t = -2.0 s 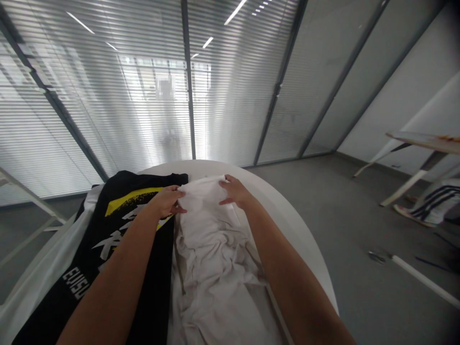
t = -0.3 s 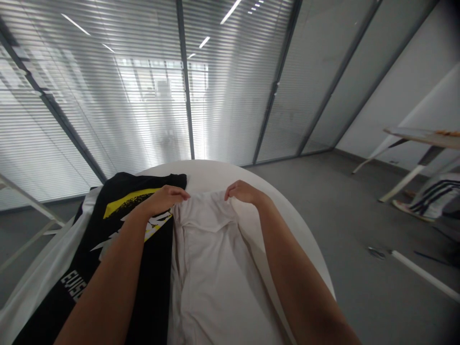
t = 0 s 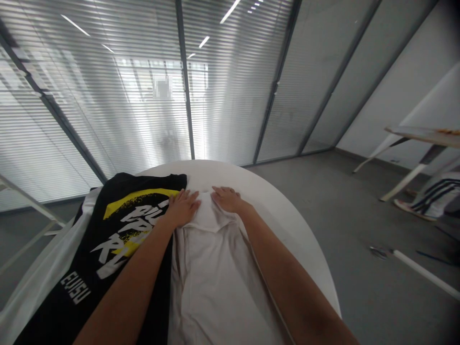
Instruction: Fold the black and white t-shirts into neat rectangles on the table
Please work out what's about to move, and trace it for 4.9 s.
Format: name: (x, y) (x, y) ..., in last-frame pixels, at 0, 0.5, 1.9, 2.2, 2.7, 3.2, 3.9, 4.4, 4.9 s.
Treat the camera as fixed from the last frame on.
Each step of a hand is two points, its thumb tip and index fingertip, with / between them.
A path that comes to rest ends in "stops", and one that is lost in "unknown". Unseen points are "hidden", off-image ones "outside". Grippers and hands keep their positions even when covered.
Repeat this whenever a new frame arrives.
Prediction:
white t-shirt: (216, 268) (217, 267) (218, 266) (218, 265) (214, 259) (213, 254) (215, 267) (216, 265) (215, 263)
left hand: (198, 200)/(198, 191) (200, 200)/(198, 188) (180, 198)/(182, 194) (180, 191)/(179, 187) (176, 184)/(176, 180) (176, 178)/(171, 175) (176, 195)/(173, 199) (185, 207)/(185, 202) (185, 200)/(177, 195)
right hand: (214, 193)/(214, 186) (221, 189)/(225, 182) (222, 194)/(222, 196) (220, 185)/(218, 183) (220, 178)/(217, 177) (222, 173)/(220, 173) (230, 193)/(228, 194) (221, 199)/(223, 200) (229, 201)/(232, 204)

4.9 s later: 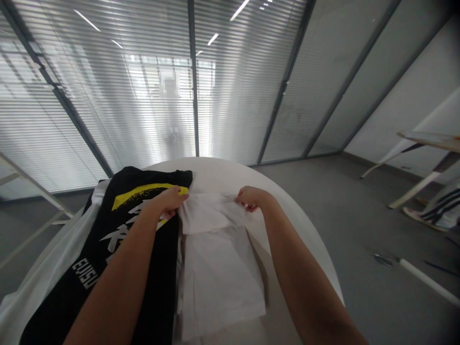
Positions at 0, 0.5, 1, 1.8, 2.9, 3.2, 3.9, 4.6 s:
white t-shirt: (218, 259) (220, 259) (220, 258) (219, 258) (215, 233) (214, 246) (212, 236) (194, 206)
left hand: (191, 196)/(183, 190) (196, 227)/(190, 196) (184, 220)/(188, 194) (197, 203)/(199, 191) (187, 208)/(190, 203) (194, 211)/(195, 210) (195, 216)/(197, 212) (182, 191)/(181, 187)
right hand: (234, 199)/(237, 202) (233, 196)/(235, 193) (234, 190)/(238, 190) (227, 204)/(222, 197) (240, 208)/(239, 203) (233, 206)/(233, 204) (232, 216)/(230, 214) (218, 210)/(228, 210)

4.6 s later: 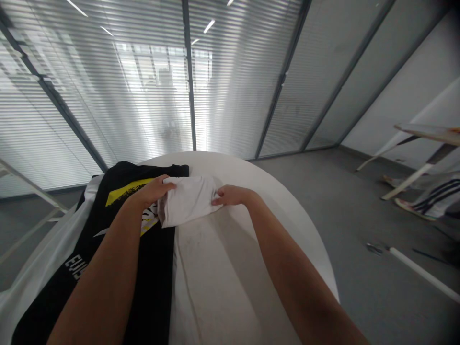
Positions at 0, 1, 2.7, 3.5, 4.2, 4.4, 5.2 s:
white t-shirt: (190, 200) (194, 200) (277, 204) stops
black printed t-shirt: (121, 240) (121, 240) (121, 240) (121, 240) (121, 240) (121, 240) (119, 276)
left hand: (178, 186)/(176, 182) (181, 182)/(186, 174) (176, 195)/(175, 189) (159, 226)/(159, 210) (159, 226)/(159, 210) (159, 227)/(159, 210) (141, 227)/(141, 221)

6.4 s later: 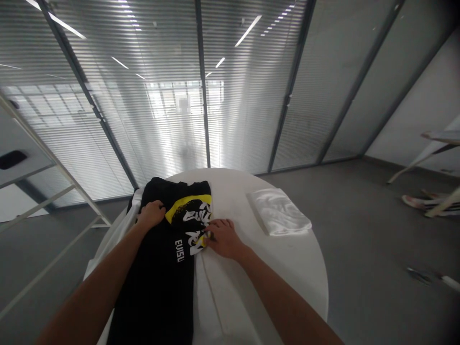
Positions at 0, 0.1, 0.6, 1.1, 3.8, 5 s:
black printed t-shirt: (163, 252) (164, 251) (163, 248) (166, 250) (195, 236) (198, 249)
left hand: (165, 207)/(164, 207) (166, 202)/(166, 203) (221, 235)/(226, 230) (200, 221)/(205, 218) (159, 205)/(157, 200) (138, 305)/(146, 305)
right hand: (205, 241)/(205, 232) (206, 240)/(206, 234) (219, 213)/(216, 216) (242, 212)/(237, 203) (240, 199)/(236, 193) (244, 252)/(240, 253)

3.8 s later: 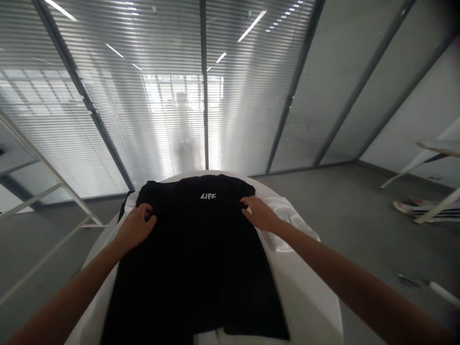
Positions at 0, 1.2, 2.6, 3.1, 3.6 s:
black printed t-shirt: (195, 254) (199, 271) (196, 259) (202, 252) (204, 248)
left hand: (156, 216)/(153, 209) outside unknown
right hand: (244, 210)/(240, 203) (252, 278)/(246, 276) (206, 225)/(205, 224) (188, 208)/(189, 198) (187, 210)/(188, 202)

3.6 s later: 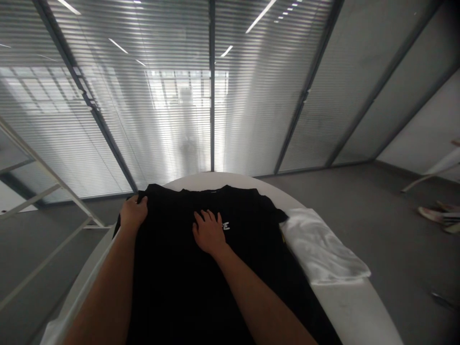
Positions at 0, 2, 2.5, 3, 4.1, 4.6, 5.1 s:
left hand: (146, 196)/(143, 199) (140, 198)/(140, 199) (145, 188)/(144, 184) (152, 187)/(150, 184) (175, 202)/(173, 195) (171, 203)/(174, 193) (171, 198)/(172, 186)

